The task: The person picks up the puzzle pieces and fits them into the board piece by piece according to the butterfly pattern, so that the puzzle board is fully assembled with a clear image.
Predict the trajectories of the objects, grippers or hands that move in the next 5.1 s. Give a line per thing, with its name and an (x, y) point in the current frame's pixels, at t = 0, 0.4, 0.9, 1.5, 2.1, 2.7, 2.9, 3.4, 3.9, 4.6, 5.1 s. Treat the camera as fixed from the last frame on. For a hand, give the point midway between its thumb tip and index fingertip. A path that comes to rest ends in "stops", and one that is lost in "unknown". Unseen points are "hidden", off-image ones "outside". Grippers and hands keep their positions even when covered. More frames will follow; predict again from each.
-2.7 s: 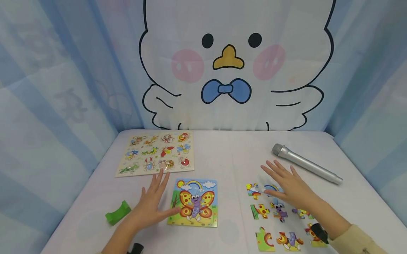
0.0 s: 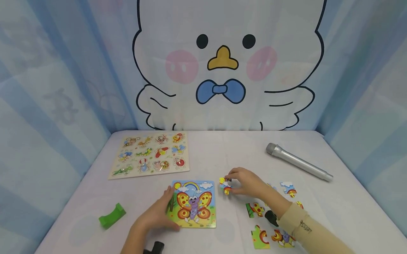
sun corner puzzle piece: (225, 184) (212, 185) (199, 188) (184, 187) stops
right hand: (228, 184) (215, 185) (202, 188) (188, 188) (185, 186) (188, 184) (193, 183) (210, 183) (234, 183) (260, 185) (268, 188)

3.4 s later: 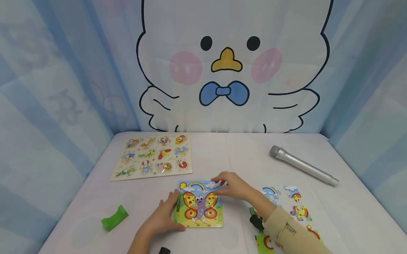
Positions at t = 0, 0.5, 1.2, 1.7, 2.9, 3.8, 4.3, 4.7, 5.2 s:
rainbow puzzle piece: (271, 193) (271, 193) (271, 193) (270, 192) (254, 187) (220, 186) (204, 189) (201, 188) (200, 187)
right hand: (213, 186) (238, 186) (264, 188) (271, 192) (256, 188) (224, 188) (209, 189) (202, 189) (202, 190)

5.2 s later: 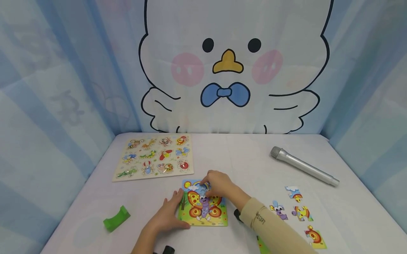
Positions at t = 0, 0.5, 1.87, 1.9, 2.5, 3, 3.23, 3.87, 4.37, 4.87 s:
cloud corner puzzle piece: (294, 193) (294, 193) (294, 193) (294, 193) (294, 193) (294, 193) (294, 193) (295, 193) (295, 192) (286, 189)
right hand: (203, 190) (204, 189) (236, 183) (238, 183) (266, 182) (282, 185) (287, 187) (295, 191) (295, 193) (287, 190)

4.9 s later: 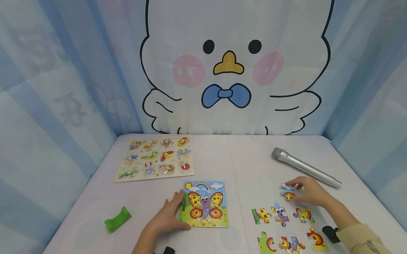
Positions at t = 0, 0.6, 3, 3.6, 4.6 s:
cloud corner puzzle piece: (287, 190) (265, 188) (216, 189) stops
right hand: (288, 191) (266, 187) (216, 191) (217, 191) (221, 187)

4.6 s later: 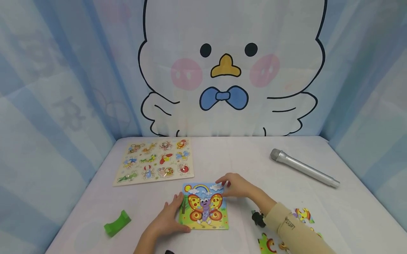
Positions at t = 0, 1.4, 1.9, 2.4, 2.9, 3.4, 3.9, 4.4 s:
tree and wing puzzle piece: hidden (261, 217) (261, 216) (261, 217) (260, 217) (251, 213) (234, 207) (216, 205)
right hand: (220, 189) (263, 216) (261, 217) (261, 217) (261, 217) (253, 214) (235, 209) (218, 207)

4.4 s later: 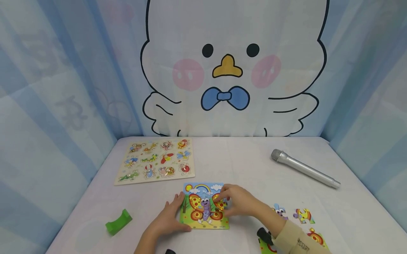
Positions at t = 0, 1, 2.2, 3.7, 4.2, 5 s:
tree and wing puzzle piece: (218, 205) (192, 202) stops
right hand: (219, 206) (194, 204) (193, 205) (245, 200) (267, 206) (280, 214)

